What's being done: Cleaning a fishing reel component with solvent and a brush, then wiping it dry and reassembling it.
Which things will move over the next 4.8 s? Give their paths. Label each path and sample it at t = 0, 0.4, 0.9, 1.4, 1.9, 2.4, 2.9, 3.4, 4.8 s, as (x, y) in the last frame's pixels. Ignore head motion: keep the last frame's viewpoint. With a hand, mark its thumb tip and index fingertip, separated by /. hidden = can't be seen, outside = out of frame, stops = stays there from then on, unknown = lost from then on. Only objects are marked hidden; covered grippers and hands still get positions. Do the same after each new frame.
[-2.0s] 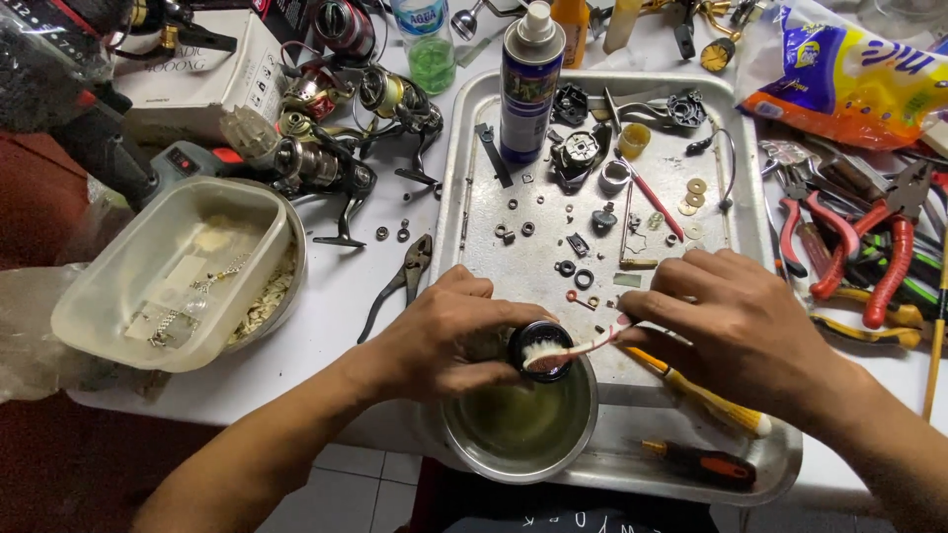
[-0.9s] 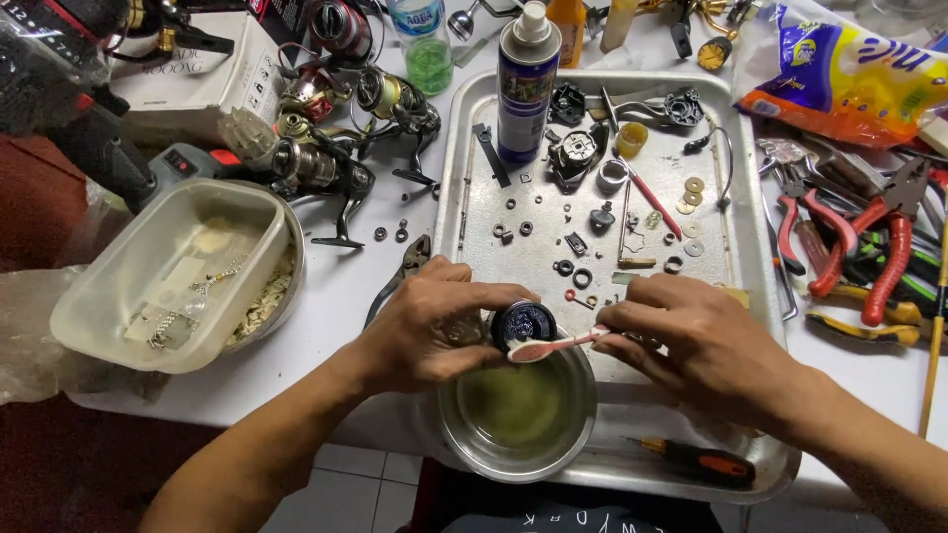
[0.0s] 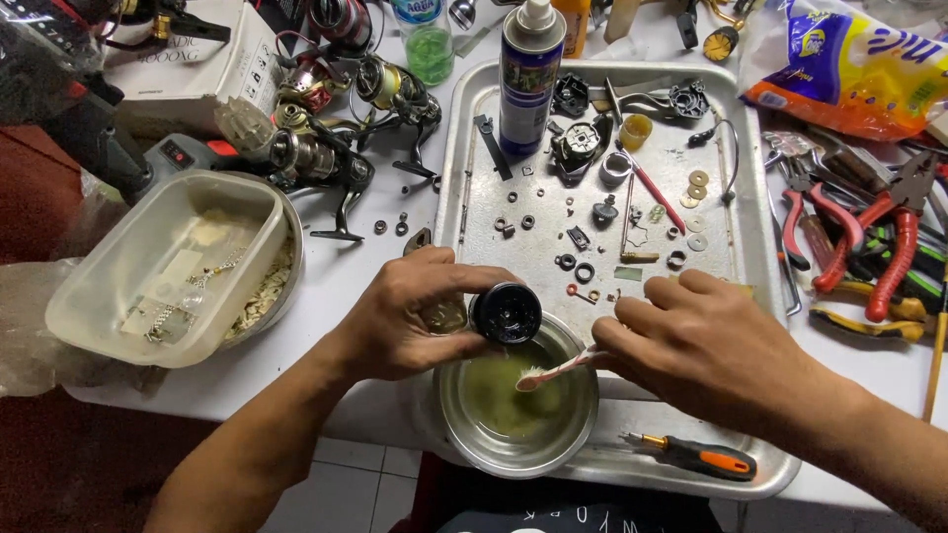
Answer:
black fishing reel spool: (507, 312) (513, 327) (519, 338) (522, 351) (524, 350) (516, 336) (518, 328) (521, 331) (512, 325)
pink and white toothbrush: (590, 355) (587, 358) (613, 338) (599, 328) (593, 324) (610, 316) (610, 332) (611, 315) (608, 319)
small crumpled wiping cloth: (440, 314) (446, 325) (457, 333) (461, 340) (460, 340) (452, 335) (454, 329) (455, 333) (458, 336)
left hand: (504, 344)/(514, 288) (506, 355)/(519, 303) (513, 363)/(530, 310) (513, 390)/(536, 320) (512, 390)/(534, 318) (508, 376)/(520, 310) (515, 371)/(525, 303) (520, 359)/(524, 302) (527, 363)/(506, 312)
right hand: (592, 362)/(622, 341) (592, 361)/(617, 348) (627, 343)/(648, 331) (597, 337)/(624, 324) (593, 331)/(617, 318) (615, 326)/(641, 319) (619, 343)/(632, 335) (614, 323)/(639, 320) (610, 332)/(635, 326)

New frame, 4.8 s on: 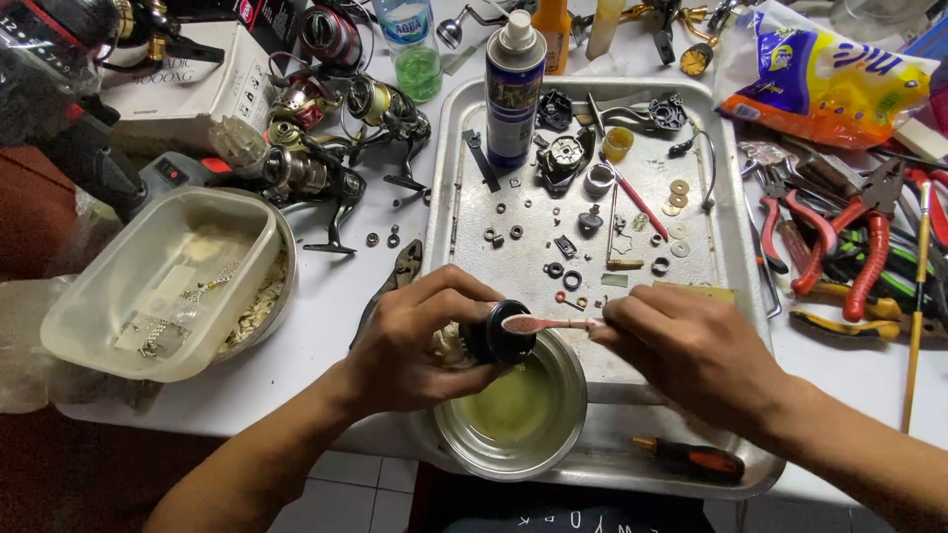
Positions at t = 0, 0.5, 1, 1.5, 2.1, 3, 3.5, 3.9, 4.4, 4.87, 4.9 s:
black fishing reel spool: (499, 332) (489, 311) (493, 335) (494, 310) (485, 343) (489, 333) (501, 325) (503, 344) (491, 284) (499, 314) (499, 317)
pink and white toothbrush: (592, 324) (578, 330) (589, 305) (578, 330) (584, 313) (589, 314) (594, 320) (585, 328) (568, 335) (600, 286) (598, 295)
small crumpled wiping cloth: (447, 343) (433, 329) (437, 344) (446, 340) hidden hidden hidden hidden hidden hidden hidden
left hand: (515, 368)/(493, 318) (508, 352)/(481, 300) (491, 372)/(504, 317) (503, 337)/(488, 296) (480, 328)/(491, 315) (509, 312)/(494, 340) (512, 318)/(512, 311) (525, 321)/(501, 348) (499, 280)/(497, 254) (520, 300)/(501, 307) (521, 302)/(500, 310)
right hand: (595, 337)/(619, 331) (590, 349)/(620, 360) (591, 301)/(610, 292) (587, 353)/(613, 358) (590, 295)/(600, 273) (597, 294)/(620, 278) (598, 319)/(614, 304) (601, 299)/(606, 289) (574, 363)/(610, 386) (596, 270)/(632, 257) (597, 270)/(632, 261)

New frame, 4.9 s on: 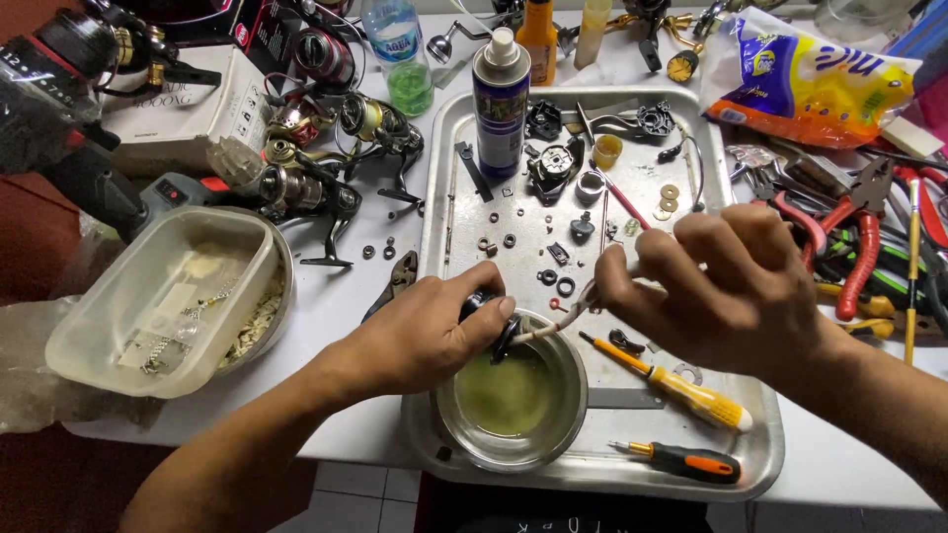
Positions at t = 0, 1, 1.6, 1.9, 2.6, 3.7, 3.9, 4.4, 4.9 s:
black fishing reel spool: (492, 323) (496, 316) (493, 318) (504, 353) (512, 383) (504, 380) (503, 378) (506, 369) (499, 376)
pink and white toothbrush: (587, 299) (596, 280) (589, 337) (646, 345) (671, 327) (668, 323) (669, 324) (684, 301) (691, 286)
left hand: (513, 307)/(493, 317) (515, 296)/(495, 309) (510, 317)/(491, 289) (516, 387)/(525, 328) (499, 421)/(509, 371) (494, 402)/(515, 347) (494, 405)/(508, 346) (487, 406)/(501, 330) (481, 423)/(499, 341)
right hand: (585, 274)/(619, 265) (586, 253)/(628, 245) (597, 350)/(640, 370) (662, 362)/(681, 370) (684, 355)/(684, 340) (684, 353)/(683, 338) (685, 353)/(680, 338) (708, 317)/(692, 326) (716, 294)/(700, 312)

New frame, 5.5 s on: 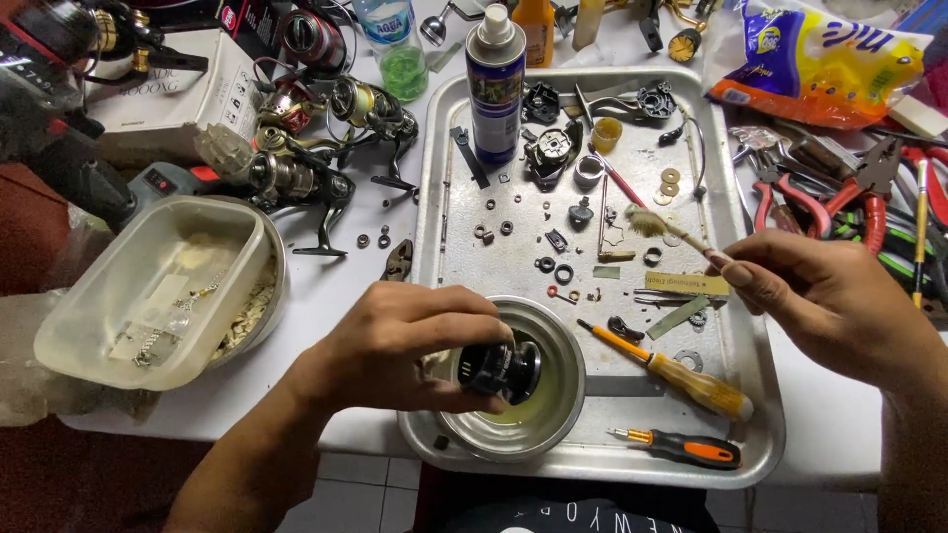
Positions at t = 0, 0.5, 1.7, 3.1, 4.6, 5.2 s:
black fishing reel spool: (499, 369) (501, 373) (491, 355) (503, 274) (521, 292) (545, 312)
pink and white toothbrush: (714, 256) (793, 125) (769, 160) (779, 168) stops
small crumpled wiping cloth: (436, 364) (451, 374) (434, 345) (560, 297) (567, 306) (615, 347)
left hand: (501, 409)/(500, 335) (510, 407)/(507, 346) (497, 403)/(489, 323) (479, 281)/(507, 242) (522, 334)/(506, 260) (534, 339)/(523, 312)
right hand: (732, 274)/(720, 273) (797, 154)/(812, 134) (785, 150)/(813, 137) (590, 333)/(593, 308) (564, 324)/(556, 296) (577, 307)/(567, 313)

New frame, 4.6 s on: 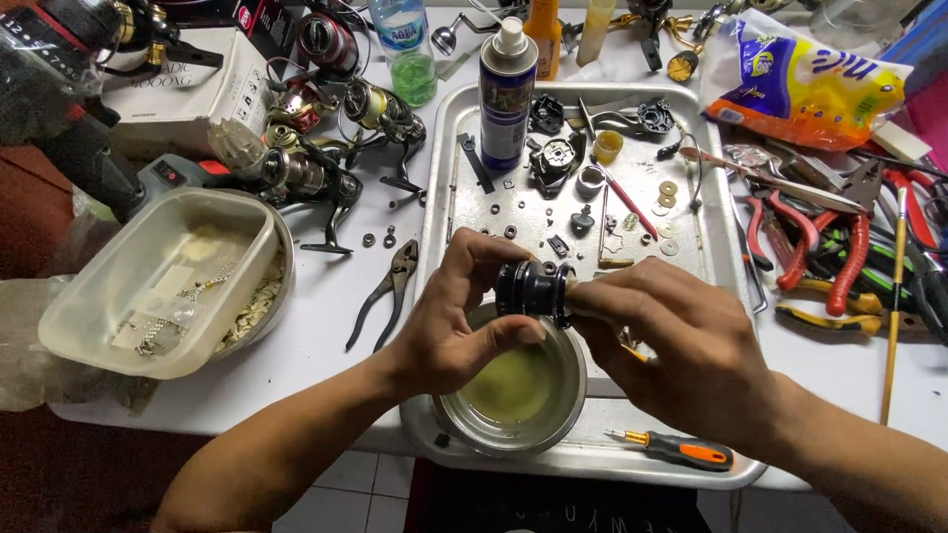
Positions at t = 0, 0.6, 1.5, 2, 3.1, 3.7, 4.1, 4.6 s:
black fishing reel spool: (533, 290) (556, 311) (555, 303) (525, 264) (544, 299) (547, 298) (549, 305) (548, 315)
small crumpled wiping cloth: (581, 303) (621, 346) (601, 311) (644, 254) (612, 291) (609, 289) (607, 288) (603, 308)
left hand: (534, 330)/(519, 260) (545, 336)/(538, 308) (556, 344)/(537, 282) (523, 310)/(500, 232) (544, 352)/(530, 274) (551, 347)/(541, 262) (546, 337)/(540, 288) (550, 356)/(532, 279)
right hand: (576, 321)/(570, 293) (585, 308)/(574, 313) (595, 322)/(590, 299) (640, 269)/(635, 253) (597, 299)/(596, 282) (595, 293)/(580, 256) (583, 301)/(566, 284) (591, 308)/(576, 320)

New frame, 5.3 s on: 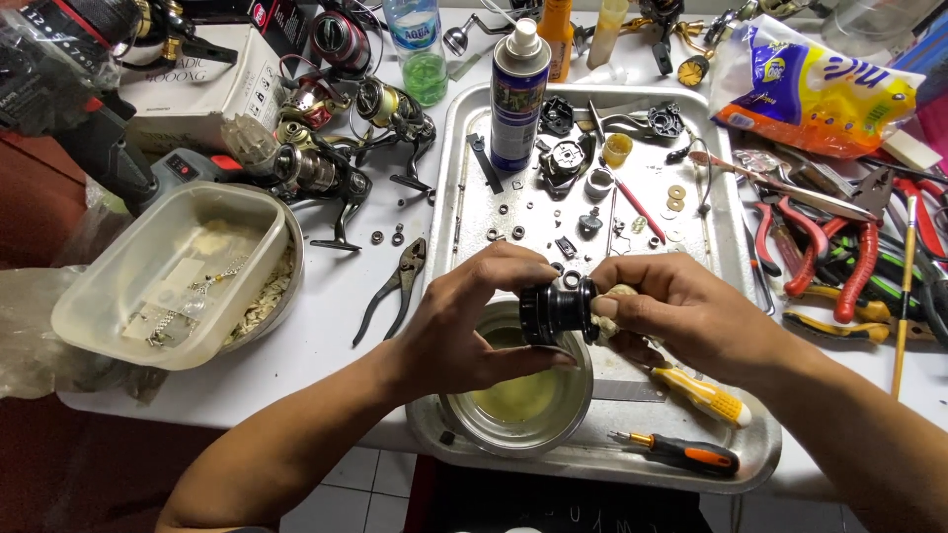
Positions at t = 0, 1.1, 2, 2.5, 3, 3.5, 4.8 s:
black fishing reel spool: (558, 312) (564, 313) (564, 311) (545, 292) (576, 335) (559, 298) (564, 311)
small crumpled wiping cloth: (612, 308) (618, 290) (597, 274) (578, 295) (627, 302) (606, 314) (625, 318)
left hand: (563, 367)/(546, 278) (558, 362)/(543, 268) (570, 354)/(545, 287) (562, 339)/(531, 263) (557, 358)/(567, 317) (563, 345)/(556, 268) (562, 345)/(561, 289)
right hand: (598, 307)/(591, 321) (614, 296)/(590, 284) (612, 292)/(611, 257) (585, 333)/(584, 314) (602, 319)/(591, 307) (592, 346)/(590, 290) (598, 318)/(605, 295)

